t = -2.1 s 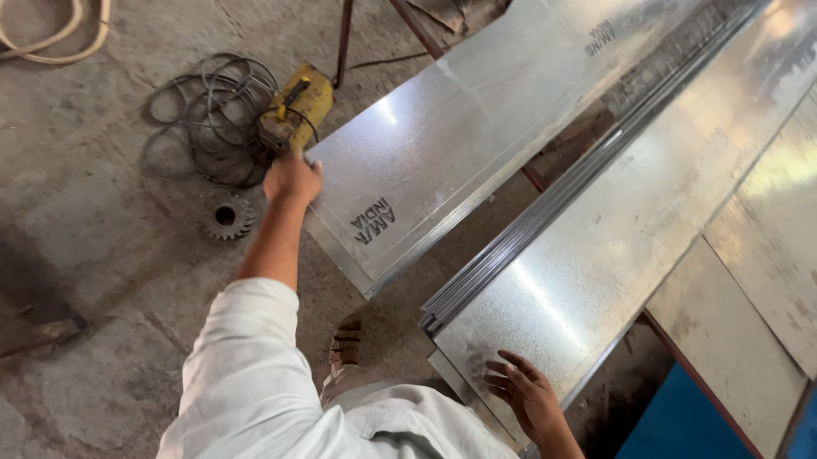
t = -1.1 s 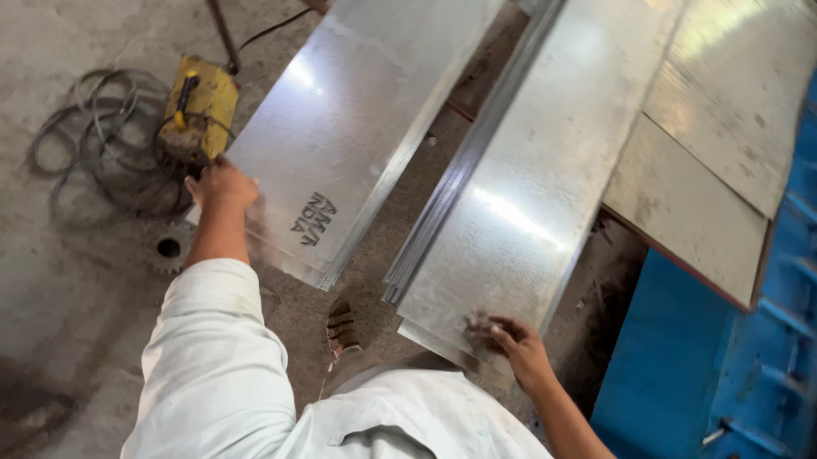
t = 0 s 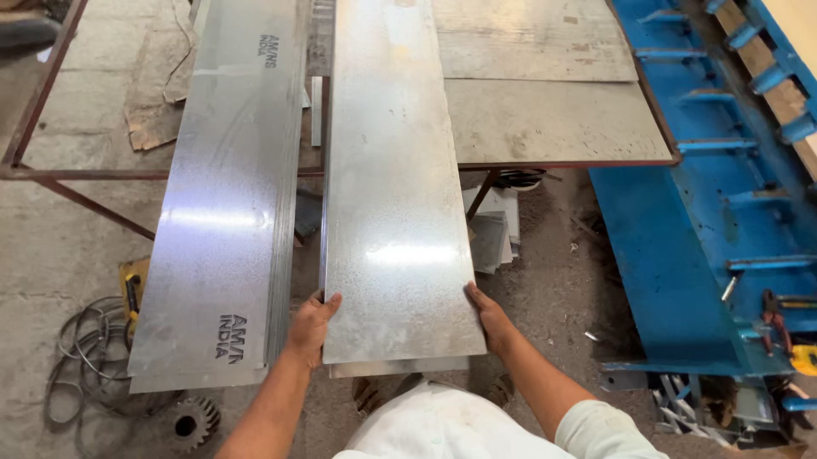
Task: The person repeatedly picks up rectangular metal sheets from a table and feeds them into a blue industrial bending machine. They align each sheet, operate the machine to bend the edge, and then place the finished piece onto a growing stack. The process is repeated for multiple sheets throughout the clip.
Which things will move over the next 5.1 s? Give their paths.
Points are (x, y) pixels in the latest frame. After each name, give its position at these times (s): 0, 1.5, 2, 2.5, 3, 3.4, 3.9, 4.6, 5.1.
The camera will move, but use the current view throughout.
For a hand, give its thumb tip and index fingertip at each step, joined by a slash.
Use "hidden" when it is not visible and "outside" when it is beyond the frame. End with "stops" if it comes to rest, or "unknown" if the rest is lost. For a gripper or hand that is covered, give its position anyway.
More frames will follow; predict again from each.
plain galvanized metal sheet: (393, 159) (545, 156) (637, 149) (673, 158) (695, 160) (698, 158) (640, 157) (550, 166) (586, 118)
red-handled pliers: hidden (771, 293) (771, 293) (771, 293) (740, 290) (745, 283) (734, 288) (751, 308) (751, 308)
left hand: (341, 295)/(348, 300) (506, 297)/(501, 294) (580, 257)/(577, 259) (629, 227)/(619, 234) (647, 221)/(636, 228) (644, 219)/(640, 224) (573, 233)/(571, 233) (481, 267)/(469, 276) (509, 283)/(505, 280)
right hand: (473, 285)/(460, 293) (598, 284)/(594, 287) (676, 333)/(670, 331) (701, 335)/(711, 328) (685, 344)/(694, 320) (712, 327)/(709, 318) (708, 332)/(717, 328) (560, 323)/(555, 326) (611, 305)/(590, 315)

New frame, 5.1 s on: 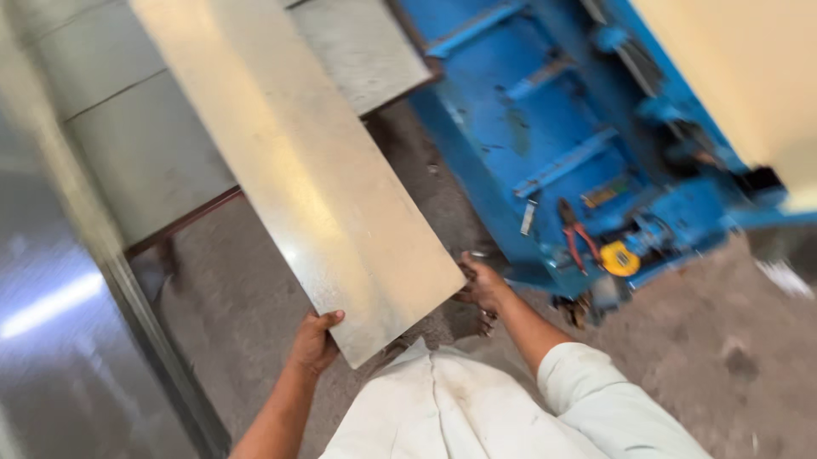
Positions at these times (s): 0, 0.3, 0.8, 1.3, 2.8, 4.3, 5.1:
plain galvanized metal sheet: (294, 159) (355, 100) (471, 41) (504, 31) (546, 50) (518, 27) (529, 27)
left hand: (341, 315)/(344, 296) (419, 283)/(420, 263) (513, 193)/(506, 183) (551, 191)/(541, 191) (556, 171)/(538, 177) (554, 171)/(530, 168) (554, 169)/(539, 169)
right hand: (462, 261)/(449, 272) (507, 279)/(460, 281) (608, 254)/(600, 253) (658, 187)/(659, 184) (635, 195)/(635, 193) (633, 185)/(643, 184) (638, 182)/(642, 186)

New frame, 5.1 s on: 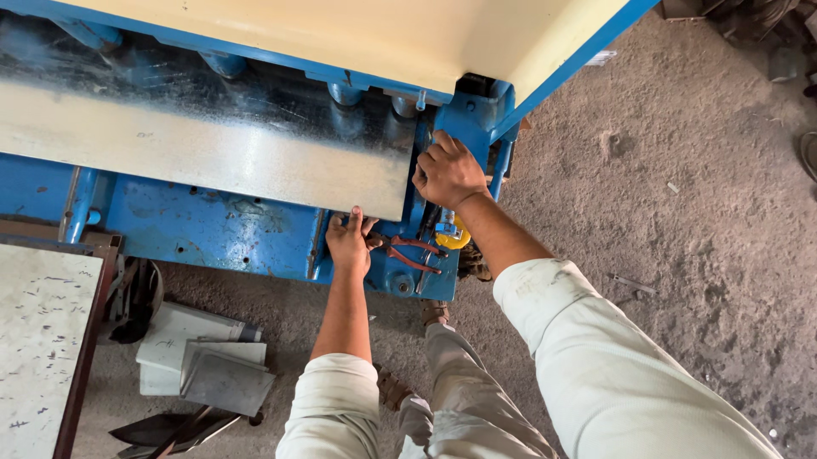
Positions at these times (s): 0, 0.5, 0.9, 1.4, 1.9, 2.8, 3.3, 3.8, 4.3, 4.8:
plain galvanized metal sheet: (204, 128) (215, 125) (217, 121) (221, 128) (226, 128) (268, 130) (276, 130) (218, 126) (109, 324) outside
left hand: (356, 207)/(350, 208) (355, 205)/(353, 210) (355, 206)/(354, 209) (355, 208)/(354, 211) (355, 210)/(356, 210) (356, 209)/(355, 209) (356, 213)/(356, 214) (364, 216)/(369, 229) (355, 336)/(346, 322) outside
right hand: (421, 166)/(427, 165) (421, 166)/(427, 164) (422, 166)/(430, 166) (424, 166)/(431, 165) (422, 166)/(432, 165) (417, 177)/(430, 162) (419, 181)/(431, 167) (414, 193)/(424, 178) (420, 196)/(424, 178) (322, 334)/(323, 360)

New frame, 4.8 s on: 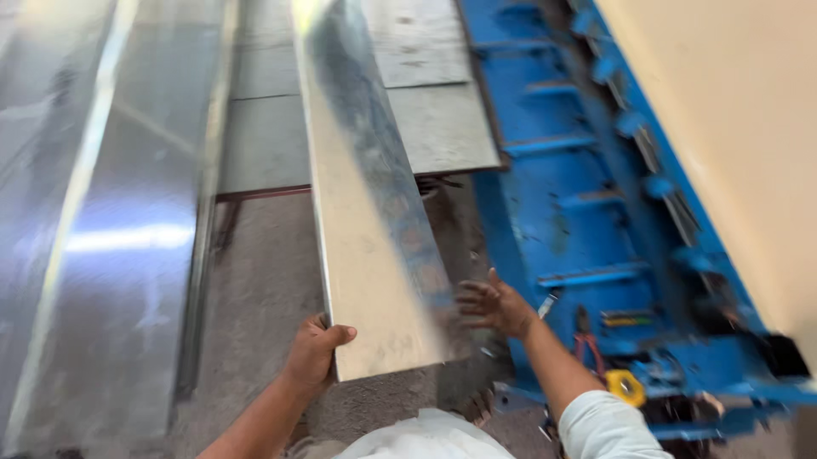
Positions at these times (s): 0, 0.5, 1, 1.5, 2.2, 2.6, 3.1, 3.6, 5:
plain galvanized metal sheet: (370, 191) outside outside outside outside outside outside stops
galvanized metal sheet with scuffed end: (140, 210) (140, 210) (140, 210) (140, 210) (140, 210) (85, 106) (135, 132) (120, 131) (216, 154)
left hand: (351, 331)/(360, 324) outside/(25, 312) outside outside outside outside (155, 294)/(144, 309) (134, 311)/(130, 318) (301, 338)/(271, 326)
right hand: (494, 273)/(464, 287) (269, 245)/(260, 250) (97, 220)/(109, 215) (247, 231)/(245, 236) (301, 265)/(303, 267) (290, 260)/(289, 259) (246, 276)/(245, 276) (161, 258)/(192, 274) (364, 256)/(367, 266)

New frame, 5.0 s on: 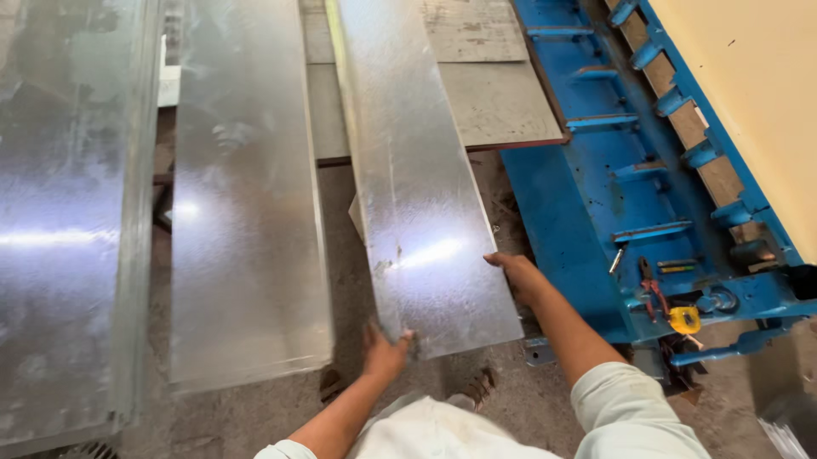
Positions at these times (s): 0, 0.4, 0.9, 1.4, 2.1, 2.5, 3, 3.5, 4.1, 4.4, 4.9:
galvanized metal sheet with scuffed end: (415, 166) (455, 159) (581, 111) (652, 98) (697, 86) (686, 90) (676, 69) (705, 99) (709, 127) stops
left hand: (410, 329)/(369, 317) (386, 322)/(384, 321) (518, 272)/(509, 278) (574, 239)/(569, 242) (605, 239)/(598, 238) (599, 241)/(591, 238) (608, 242)/(602, 242) (607, 238)/(601, 237) (606, 228)/(598, 229) (607, 235)/(598, 234) (605, 238)/(593, 237)
right hand: (488, 255)/(483, 263) (476, 268)/(488, 263) (649, 304)/(649, 302) (655, 306)/(651, 304) (656, 242)/(664, 243) (642, 257)/(645, 255) (636, 252)/(640, 248) (640, 252)/(641, 251) (645, 253)/(647, 253) stops

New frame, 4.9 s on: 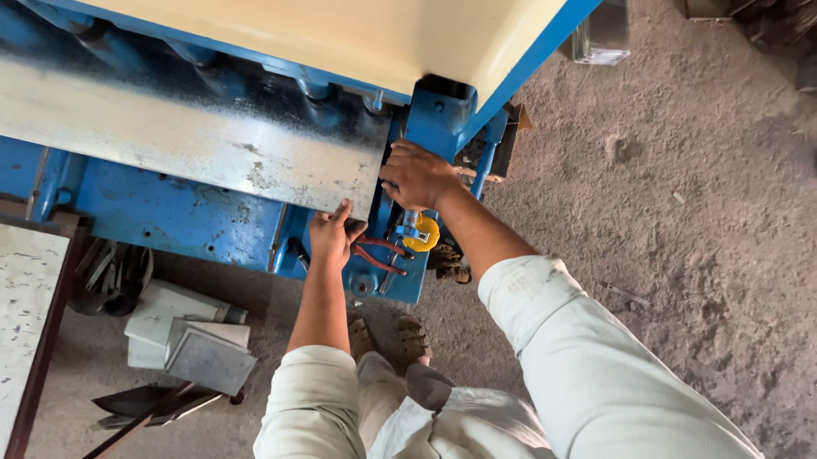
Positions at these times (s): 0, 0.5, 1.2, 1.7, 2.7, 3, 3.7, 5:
galvanized metal sheet with scuffed end: (192, 125) (165, 119) (144, 106) (151, 106) (162, 111) (167, 111) (167, 112) (127, 135)
left hand: (346, 199)/(342, 200) (343, 202)/(342, 217) (340, 199)/(333, 214) (342, 199)/(338, 213) (345, 201)/(344, 216) (345, 203)/(343, 216) (345, 202)/(341, 218) (354, 217)/(349, 228)
right hand: (384, 187)/(383, 175) (381, 187)/(385, 180) (379, 184)/(382, 177) (381, 178)/(387, 173) (389, 180)/(395, 174) (389, 179)/(396, 175) (388, 178)/(395, 174) (389, 178)/(391, 147)

